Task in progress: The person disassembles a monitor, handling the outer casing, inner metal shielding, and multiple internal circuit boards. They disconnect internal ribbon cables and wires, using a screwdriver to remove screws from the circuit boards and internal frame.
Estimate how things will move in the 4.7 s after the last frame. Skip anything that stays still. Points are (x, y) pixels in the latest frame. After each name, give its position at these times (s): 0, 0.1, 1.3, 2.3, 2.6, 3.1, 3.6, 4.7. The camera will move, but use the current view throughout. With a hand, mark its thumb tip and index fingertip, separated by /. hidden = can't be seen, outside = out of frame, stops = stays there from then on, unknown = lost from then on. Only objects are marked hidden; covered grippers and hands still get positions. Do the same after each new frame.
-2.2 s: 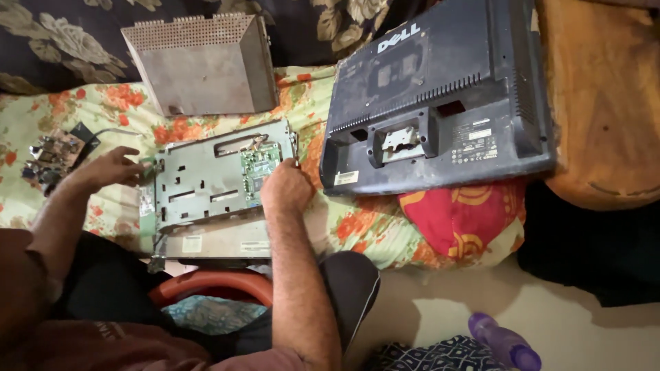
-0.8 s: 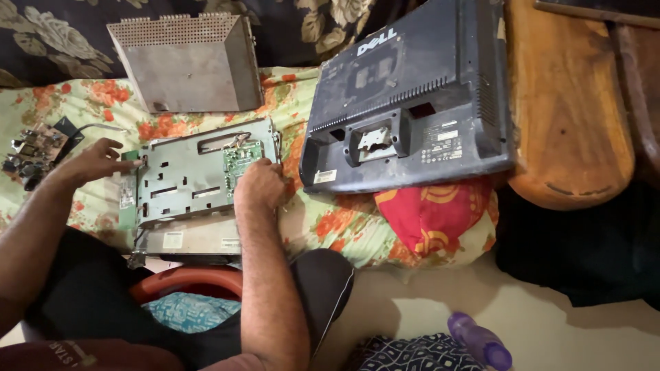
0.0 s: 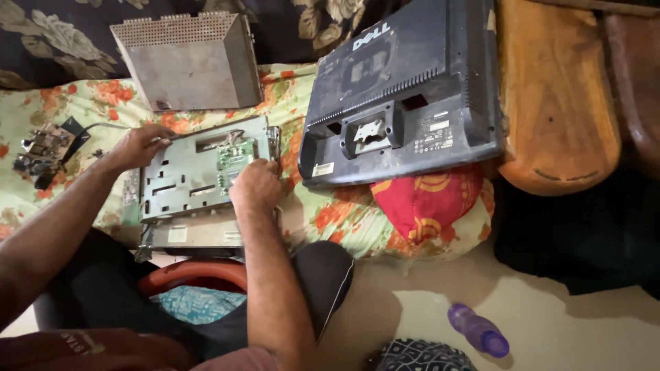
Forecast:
metal mounting plate with green circuit board: (206, 169) (207, 168) (209, 190) (200, 188) (197, 191) (201, 187) stops
small yellow screwdriver: hidden hidden hidden (240, 152) (248, 152) (257, 144) (262, 144) (265, 141)
left hand: (174, 141)/(176, 132) (171, 140)/(174, 132) (168, 147)/(168, 144) (165, 147)/(166, 145) (163, 149)/(166, 147) (170, 150)/(172, 148) (176, 157)/(177, 143) (226, 194)/(219, 152)
right hand: (243, 178)/(267, 165) (236, 184)/(264, 167) (245, 214)/(257, 204) (243, 161)/(248, 149) (246, 154)/(258, 147) (260, 150)/(268, 151) (258, 148)/(272, 146) (264, 145)/(275, 146)

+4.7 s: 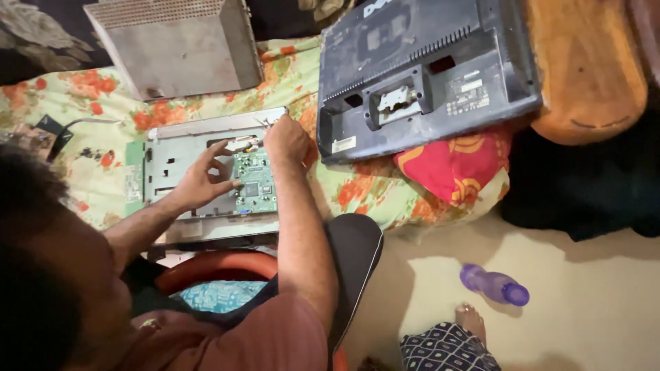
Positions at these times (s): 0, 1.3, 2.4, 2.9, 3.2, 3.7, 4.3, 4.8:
small yellow screwdriver: (269, 125) (261, 133) (249, 227) (253, 218) (254, 216) (253, 219) (254, 217) (228, 214)
left hand: (237, 182)/(225, 140) (218, 181)/(216, 152) (200, 220)/(202, 214) (203, 219)/(204, 214) (205, 218)/(207, 213) (203, 220)/(204, 215) (204, 218)/(205, 213) (205, 217)/(203, 207)
right hand: (269, 129)/(279, 129) (254, 137)/(272, 131) (242, 223)/(244, 226) (244, 216)/(242, 224) (244, 214)/(248, 221) (244, 216)/(245, 225) (244, 214)/(246, 222) (225, 210)/(236, 210)

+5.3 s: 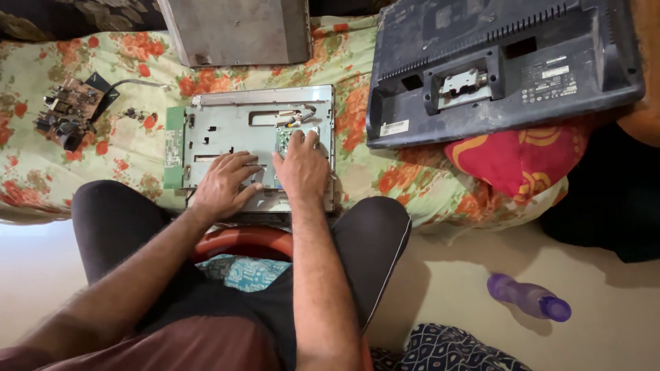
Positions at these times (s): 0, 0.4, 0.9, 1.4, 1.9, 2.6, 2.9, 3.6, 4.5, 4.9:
left hand: (261, 187)/(258, 168) (260, 182)/(258, 170) (257, 171)/(232, 134) (258, 174)/(251, 151) stops

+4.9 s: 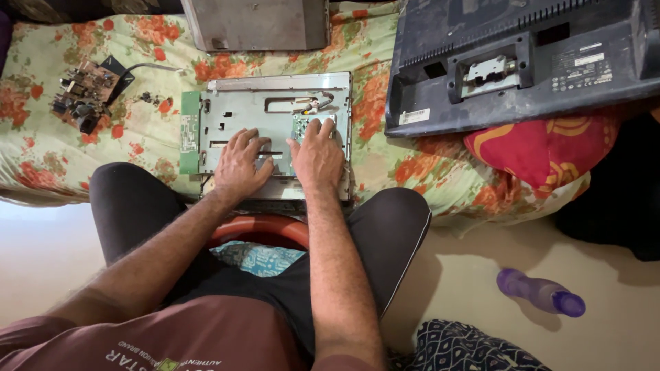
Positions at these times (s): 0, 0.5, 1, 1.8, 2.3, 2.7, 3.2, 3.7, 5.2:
metal mounting plate with green circuit board: (273, 132) (273, 132) (273, 132) (273, 132) (273, 132) (273, 132) (273, 132) (273, 132) (278, 119)
small yellow screwdriver: (310, 109) (310, 109) (310, 109) (314, 105) (328, 86) (350, 79) (345, 102) (331, 109) (317, 180)
left hand: (270, 161)/(266, 139) (270, 161)/(266, 140) (274, 164)/(267, 141) (272, 180)/(267, 140) (264, 182)/(266, 139) (264, 182)/(266, 139) (263, 183)/(273, 141) (262, 180)/(276, 138) (283, 171)/(288, 162)
right hand: (288, 141)/(319, 122) (288, 141)/(319, 123) (291, 142)/(319, 126) (315, 124)/(314, 116) (312, 93)/(332, 74) (338, 88)/(356, 64) (331, 125)/(341, 109) (325, 120)/(334, 104) (309, 172)/(305, 175)

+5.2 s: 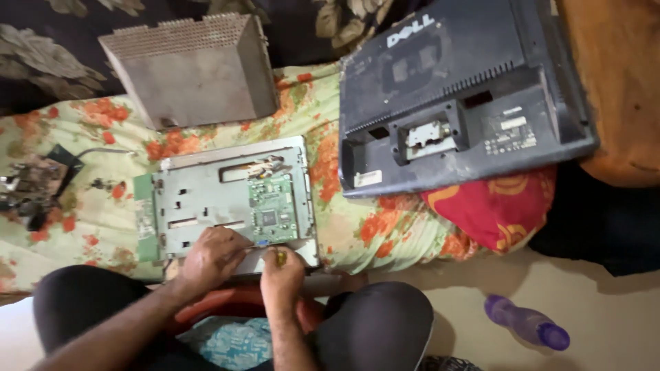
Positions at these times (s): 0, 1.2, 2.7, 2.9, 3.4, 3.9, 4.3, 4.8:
metal mounting plate with green circuit board: (232, 203) (214, 183) (223, 189) (224, 190) stops
small yellow screwdriver: (280, 257) (281, 269) (254, 241) (254, 240) (263, 237) (262, 239) (265, 233) (275, 230)
left hand: (244, 253)/(248, 245) (218, 222)/(215, 219) (235, 225)/(236, 220) (236, 227)/(238, 222) (239, 234)/(248, 228) (240, 233)/(249, 224) stops
right hand: (272, 248)/(269, 251) (272, 267)/(274, 266) (253, 251)/(255, 239) (257, 248)/(249, 240) (262, 250)/(264, 241) (261, 243)/(260, 237) (264, 246)/(269, 234) (260, 226)/(259, 235)

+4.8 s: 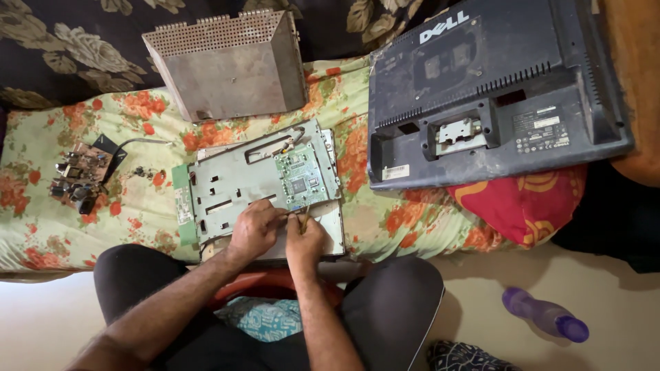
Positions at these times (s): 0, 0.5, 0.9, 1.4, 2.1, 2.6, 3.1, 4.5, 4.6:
small yellow screwdriver: (305, 220) (309, 214) (320, 216) (318, 216) (314, 221) (318, 221) (328, 219) (306, 237) (307, 237)
right hand: (292, 216)/(290, 224) (292, 216)/(292, 220) (309, 212)/(306, 217) (306, 211)/(304, 217) (302, 215)/(300, 219) (307, 215)/(305, 217) (316, 216)/(324, 210) (306, 245)/(311, 240) (306, 244)/(311, 240)

